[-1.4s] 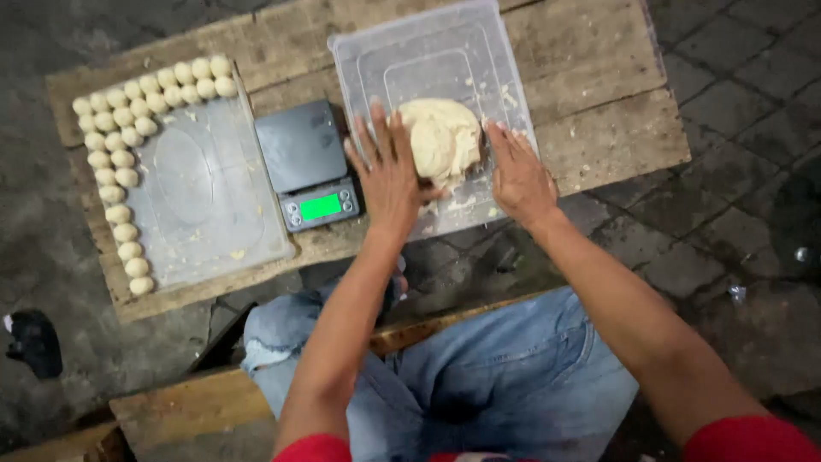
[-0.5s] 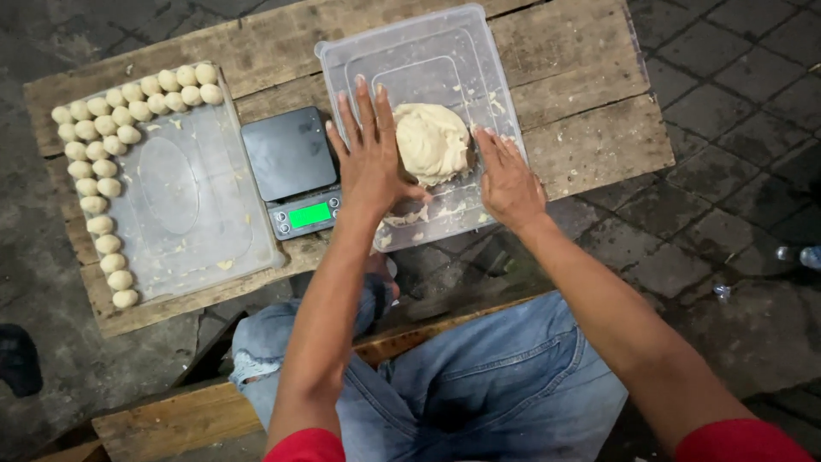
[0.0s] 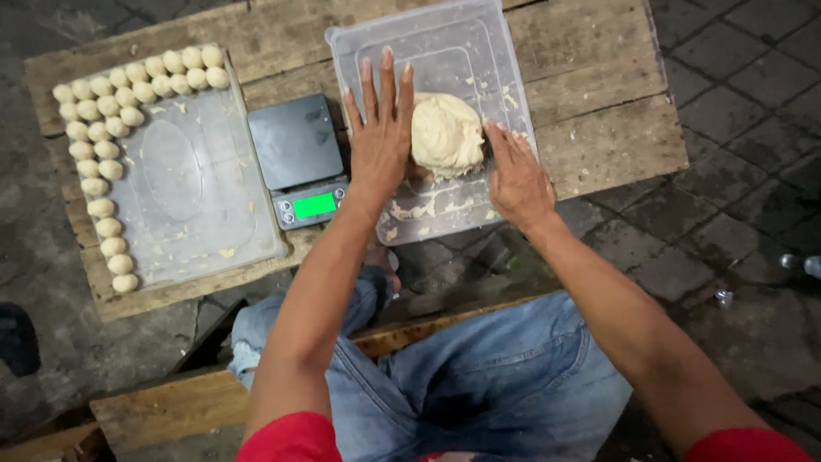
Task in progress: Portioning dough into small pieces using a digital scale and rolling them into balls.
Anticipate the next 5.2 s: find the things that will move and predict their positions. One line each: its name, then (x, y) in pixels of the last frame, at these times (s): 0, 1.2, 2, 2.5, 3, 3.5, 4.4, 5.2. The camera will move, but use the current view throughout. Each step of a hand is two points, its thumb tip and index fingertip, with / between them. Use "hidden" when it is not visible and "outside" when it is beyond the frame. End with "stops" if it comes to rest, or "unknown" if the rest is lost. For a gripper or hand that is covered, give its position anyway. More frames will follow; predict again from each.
large lump of pale dough: (444, 133) (430, 124) (422, 112) (423, 105) (437, 114) (446, 105) (423, 86) (423, 79)
left hand: (394, 109)/(409, 72) (475, 165)/(491, 106) (464, 177)/(481, 83) (446, 112)/(445, 27) (414, 169)/(434, 56) (449, 155)/(421, 54) (472, 115)/(509, 75) (460, 144)/(369, 91)

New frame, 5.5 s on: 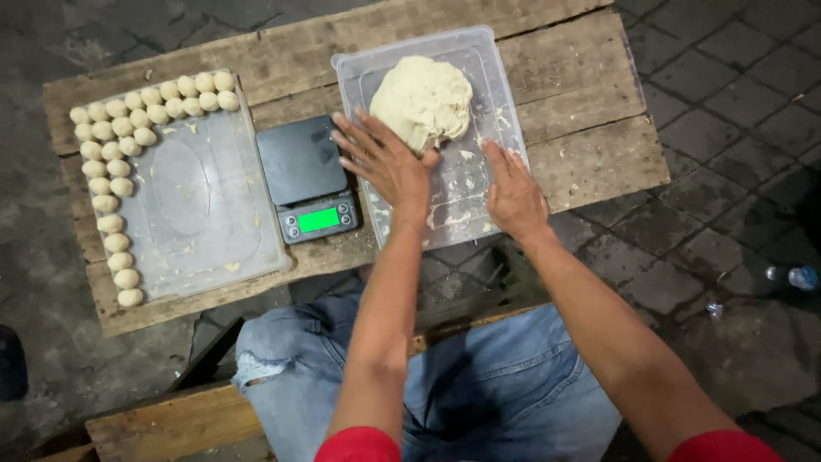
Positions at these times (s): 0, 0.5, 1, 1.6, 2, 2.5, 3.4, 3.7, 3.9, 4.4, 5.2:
large lump of pale dough: (422, 101) (430, 99) (430, 100) (424, 99) (442, 160) (432, 124) (432, 109) (442, 157) (443, 161) (424, 107) (422, 129)
left hand: (439, 157)/(362, 114) (409, 147)/(382, 67) (401, 146)/(382, 65) (478, 73)/(428, 44) (492, 199)/(472, 165) (477, 80)/(456, 68) (490, 91)/(442, 67) (498, 213)/(477, 163) (490, 253)/(445, 214) (443, 245)/(442, 220) (441, 254)/(443, 223)
right hand: (499, 181)/(488, 143) (500, 184)/(487, 143) (497, 184)/(486, 143) (497, 184)/(487, 141) (495, 181)/(495, 147) (505, 183)/(504, 142) (507, 184)/(503, 139) (503, 181)/(512, 141) (513, 176)/(525, 139) (372, 92)/(388, 66) (364, 126)/(371, 91)

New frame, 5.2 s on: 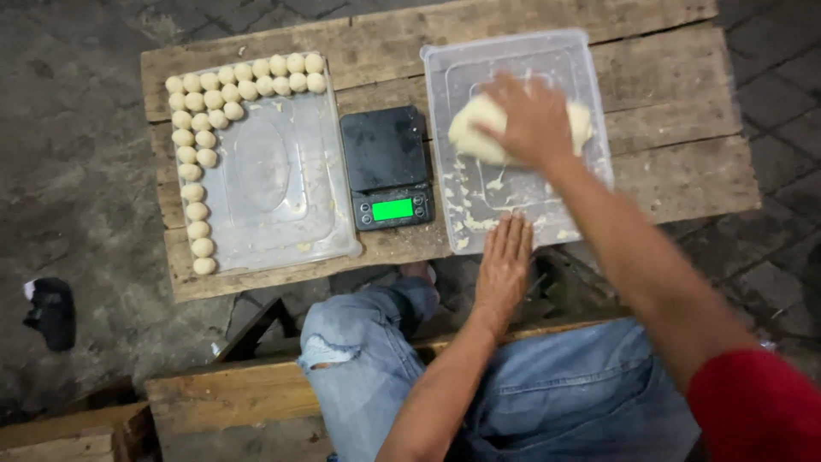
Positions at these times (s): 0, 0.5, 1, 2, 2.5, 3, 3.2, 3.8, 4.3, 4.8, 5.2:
large lump of pale dough: (518, 128) (517, 164) (516, 124) (507, 142) (514, 120) (506, 77) (505, 88) (527, 163) (517, 175) (522, 172) (514, 117)
right hand: (468, 119)/(475, 85) (488, 223)/(495, 176) (468, 109)/(488, 75) (477, 155)/(483, 109) (451, 153)/(476, 86) (470, 64)/(498, 33) (471, 131)/(490, 40) (533, 183)/(502, 135) (462, 190)/(477, 141) (483, 219)/(495, 163) (475, 76)/(494, 39)

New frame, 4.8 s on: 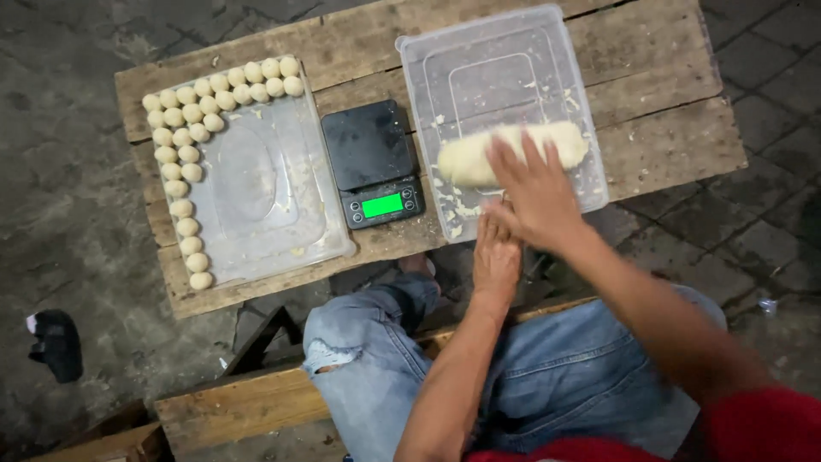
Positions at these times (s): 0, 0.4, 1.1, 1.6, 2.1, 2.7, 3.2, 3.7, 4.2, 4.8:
large lump of pale dough: (512, 154) (500, 99) (530, 173) (518, 103) (539, 151) (523, 101) (547, 135) (534, 84) (533, 125) (545, 141)
left hand: (521, 233)/(521, 207) (512, 239)/(523, 205) (558, 220)/(557, 203) (556, 63)/(526, 43) (576, 204)/(591, 164) (565, 112)/(530, 57) (563, 180)/(583, 137) (559, 116)/(537, 49) (604, 134)/(598, 48) (593, 153)/(605, 105)
right hand: (477, 205)/(484, 147) (456, 62)/(471, 23) (591, 177)/(612, 146) (600, 177)/(628, 142) (594, 182)/(628, 141) (597, 178)/(627, 140) (597, 178)/(626, 139) (593, 180)/(626, 138) (590, 175)/(627, 141) (590, 173)/(636, 140)

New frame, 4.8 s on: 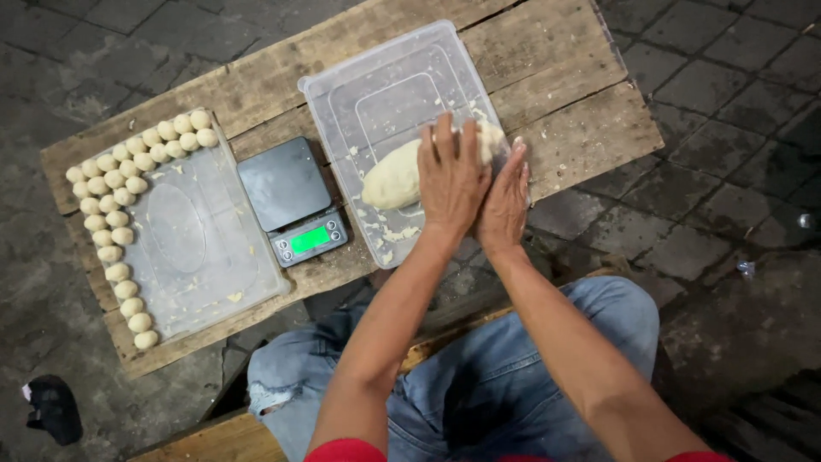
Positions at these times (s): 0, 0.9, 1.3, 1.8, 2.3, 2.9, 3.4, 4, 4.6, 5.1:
large lump of pale dough: (430, 164) (391, 82) (429, 153) (437, 163) (440, 169) (419, 168) (420, 160) (404, 176) (405, 185) (401, 185)
left hand: (481, 166)/(472, 124) (416, 115)/(343, 58) (446, 179)/(399, 141) (481, 163)/(467, 139) (434, 140)/(444, 121) (390, 132)/(403, 121) (384, 133)/(399, 127) (414, 224)/(368, 167) (390, 273)/(389, 253) (404, 272)/(394, 246)
right hand: (488, 185)/(517, 149) (494, 191)/(511, 153) (491, 186)/(505, 151) (485, 187)/(503, 151) (439, 166)/(453, 132) (406, 138)/(407, 120) (409, 119)/(408, 124) (400, 151)/(398, 137) (402, 218)/(399, 200) (403, 217)/(398, 201)

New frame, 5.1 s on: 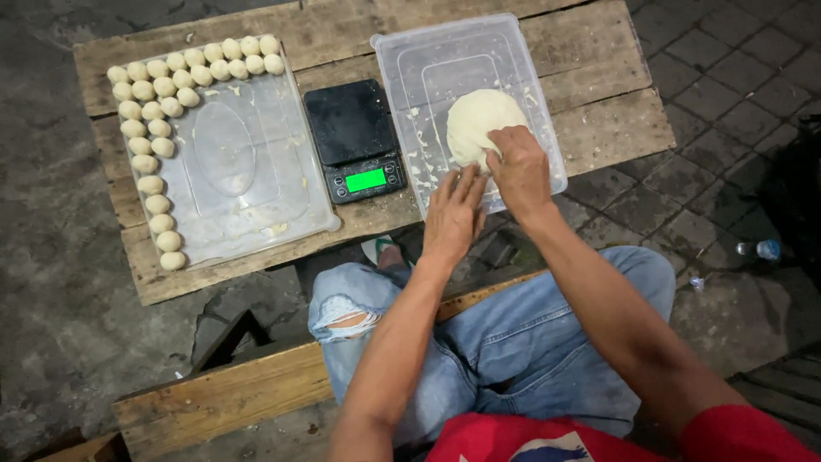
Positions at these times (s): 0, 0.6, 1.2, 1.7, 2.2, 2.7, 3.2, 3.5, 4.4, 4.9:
small piece of pale dough: hidden hidden (476, 168) (438, 163) (365, 125) (364, 131) (341, 119) (341, 119) (347, 116) (367, 135)
left hand: (482, 206)/(483, 177) (487, 214)/(480, 180) (474, 191)/(450, 158) (431, 168)/(427, 155) (360, 130)/(357, 130) (359, 136)/(365, 126) (396, 155)/(394, 131) (446, 157)/(447, 138) (356, 120)/(344, 106) (369, 157)/(361, 144)
right hand: (489, 154)/(490, 137) (507, 141)/(516, 125) (486, 162)/(496, 154) (465, 191)/(462, 159) (516, 166)/(515, 151) (487, 146)/(487, 133) (503, 131)/(509, 124) (508, 126)/(512, 119) (516, 144)/(520, 124) (548, 220)/(547, 207)

